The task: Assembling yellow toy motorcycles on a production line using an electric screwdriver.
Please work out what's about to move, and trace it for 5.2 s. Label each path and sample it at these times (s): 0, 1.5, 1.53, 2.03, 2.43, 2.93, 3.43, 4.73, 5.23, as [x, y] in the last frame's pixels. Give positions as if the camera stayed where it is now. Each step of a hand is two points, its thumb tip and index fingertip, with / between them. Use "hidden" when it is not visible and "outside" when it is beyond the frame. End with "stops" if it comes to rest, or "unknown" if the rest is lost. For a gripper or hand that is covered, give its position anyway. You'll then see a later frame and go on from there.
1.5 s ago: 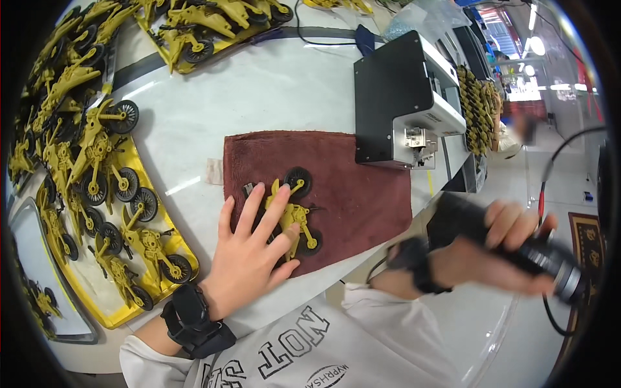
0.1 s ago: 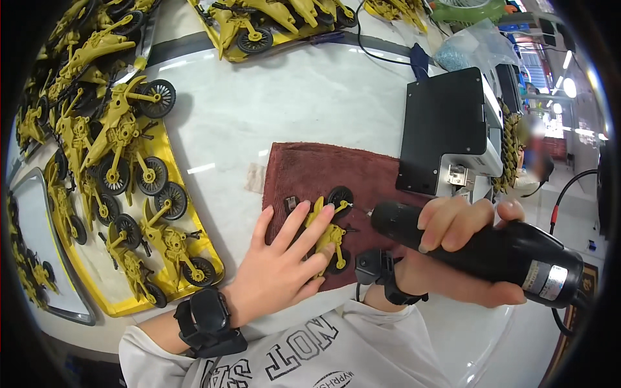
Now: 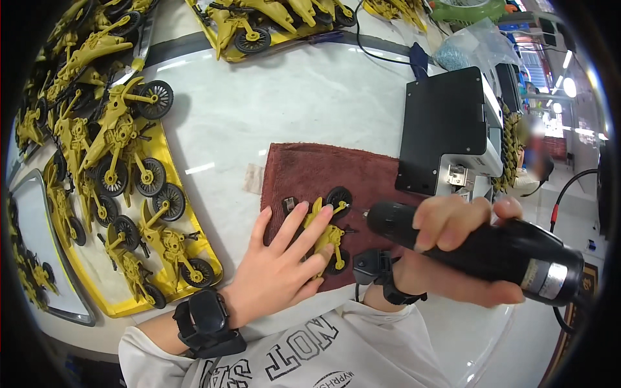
black electric screwdriver: [475, 247] [477, 230] [475, 228] [465, 208] [472, 212] [478, 210] [481, 210] [529, 218] [472, 296]
yellow toy motorcycle: [325, 234] [70, 287] [42, 268] [51, 298] [43, 306] stops
yellow toy motorcycle: [61, 206] [61, 206] [61, 206] [61, 206] [61, 206] [61, 206] [62, 208] [323, 234] [327, 233]
left hand: [314, 282]/[324, 253] [111, 309]/[57, 279] unknown
right hand: [507, 320]/[506, 189] [476, 213]/[464, 201] [470, 213]/[464, 200] [454, 201]/[472, 165] [464, 222]/[472, 165] [447, 221]/[471, 159] [448, 218]/[469, 159] [551, 250]/[541, 187] [479, 358]/[523, 247]

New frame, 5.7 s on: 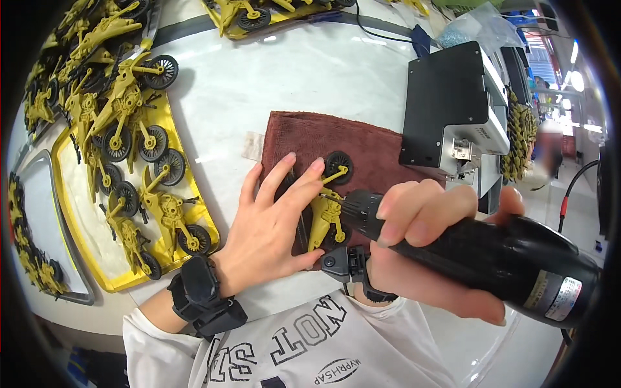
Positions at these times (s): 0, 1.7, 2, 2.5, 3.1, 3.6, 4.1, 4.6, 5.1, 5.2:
black electric screwdriver: [471, 252] [476, 267] [474, 231] [540, 239] [503, 259] [490, 199] [486, 198] [485, 182] [480, 156] [480, 153]
left hand: [313, 249]/[319, 184] [311, 251]/[324, 184] [312, 251]/[329, 186] [313, 252]/[329, 199] [315, 253]/[331, 199] unknown
right hand: [478, 337]/[521, 186] [492, 318]/[505, 177] [477, 299]/[478, 163] [568, 264]/[568, 216] [531, 319]/[539, 215] [537, 280]/[514, 127] [527, 283]/[509, 126] [530, 256]/[496, 110] [531, 236]/[474, 89] [526, 228]/[464, 87]

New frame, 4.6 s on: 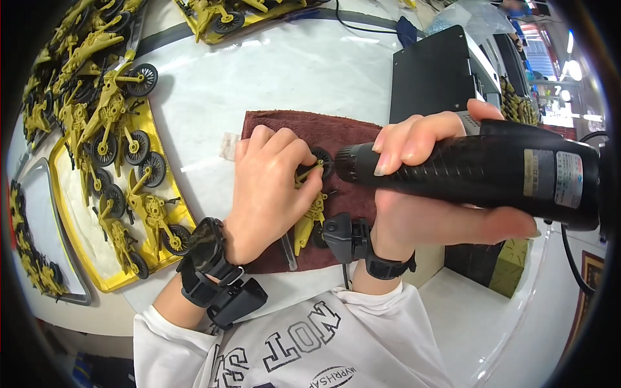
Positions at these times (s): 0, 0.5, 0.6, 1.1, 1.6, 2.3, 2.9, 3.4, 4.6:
black electric screwdriver: [471, 171] [460, 139] [460, 137] [514, 241] [544, 173] [434, 332] [405, 323] [417, 312] [541, 188]
yellow toy motorcycle: [312, 204] [313, 207] [313, 206] [298, 199] [295, 203] [309, 205] stops
left hand: [312, 172]/[305, 166] [311, 172]/[304, 163] [308, 179]/[304, 158] [282, 237]/[299, 162] [266, 243]/[312, 161] [301, 259]/[310, 186] [290, 270]/[315, 190] [292, 264]/[313, 183] [293, 255]/[312, 182]
right hand: [528, 254]/[477, 88] [528, 230]/[448, 67] [521, 221]/[436, 66] [539, 330]/[574, 196] [581, 202]/[551, 140] outside/[475, 309] outside/[433, 290] [427, 387]/[456, 271] [578, 219]/[552, 153]

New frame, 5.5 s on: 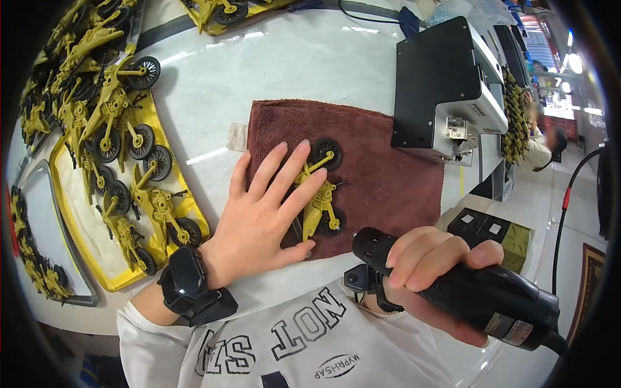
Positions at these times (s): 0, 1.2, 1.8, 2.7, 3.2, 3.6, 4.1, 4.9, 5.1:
black electric screwdriver: [456, 284] [449, 276] [440, 278] [459, 228] [467, 220] [473, 215] [471, 229] [485, 199] [492, 156]
yellow toy motorcycle: [319, 193] [319, 193] [319, 193] [168, 211] [51, 295] stops
right hand: [465, 356]/[482, 252] [464, 353]/[477, 248] [436, 354]/[466, 243] [469, 208]/[460, 192] [453, 205]/[438, 196] [460, 206]/[485, 185] [452, 215]/[488, 198] [436, 182]/[452, 176] [438, 158]/[468, 142]

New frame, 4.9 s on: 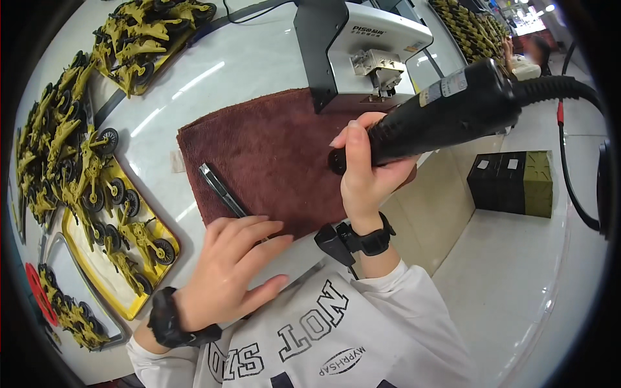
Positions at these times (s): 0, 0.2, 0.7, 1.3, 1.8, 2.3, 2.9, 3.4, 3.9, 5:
black electric screwdriver: [427, 118] [375, 61] [85, 98] [57, 207] [62, 198] [80, 169] [94, 199] [80, 258] [119, 219] outside
left hand: [281, 279]/[288, 241] [331, 284]/[349, 260] [320, 222]/[324, 215] [310, 110]/[288, 104] [319, 155]/[318, 140] [297, 251]/[311, 225] [306, 207]/[311, 188] [293, 137]/[293, 126] [303, 244]/[314, 227] [324, 257]/[273, 193]
right hand: [352, 126]/[374, 112] [299, 98]/[338, 65] [123, 145]/[110, 42] [121, 202]/[76, 161] [141, 201]/[101, 159] [161, 205]/[126, 168] [187, 215]/[152, 182] [168, 263]/[118, 224] [164, 218]/[124, 181] [123, 81]/outside

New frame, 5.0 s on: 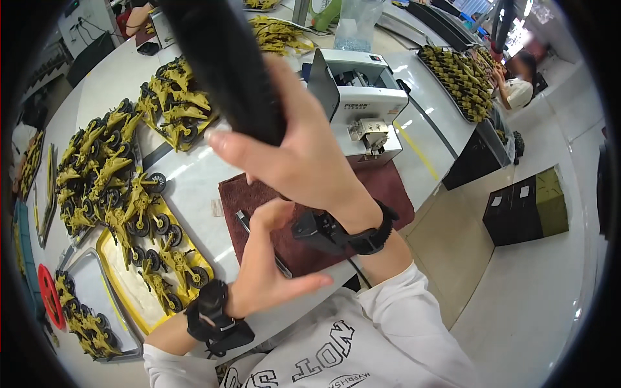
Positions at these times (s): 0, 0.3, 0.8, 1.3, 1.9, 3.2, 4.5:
black electric screwdriver: [233, 73] [323, 62] [369, 101] [364, 106] [351, 133] [414, 165] [399, 172]
left hand: [330, 271]/[293, 223] [346, 240]/[313, 182] [356, 258]/[356, 222] [370, 281]/[351, 255] [342, 265]/[339, 224] [271, 280]/[240, 211] [330, 340]/[323, 258]
right hand: [216, 144]/[235, 67] [272, 74]/[307, 47] [360, 74]/[360, 35] [307, 110]/[348, 73] [350, 102]/[334, 74] [472, 169]/[415, 98] [388, 166]/[398, 137]

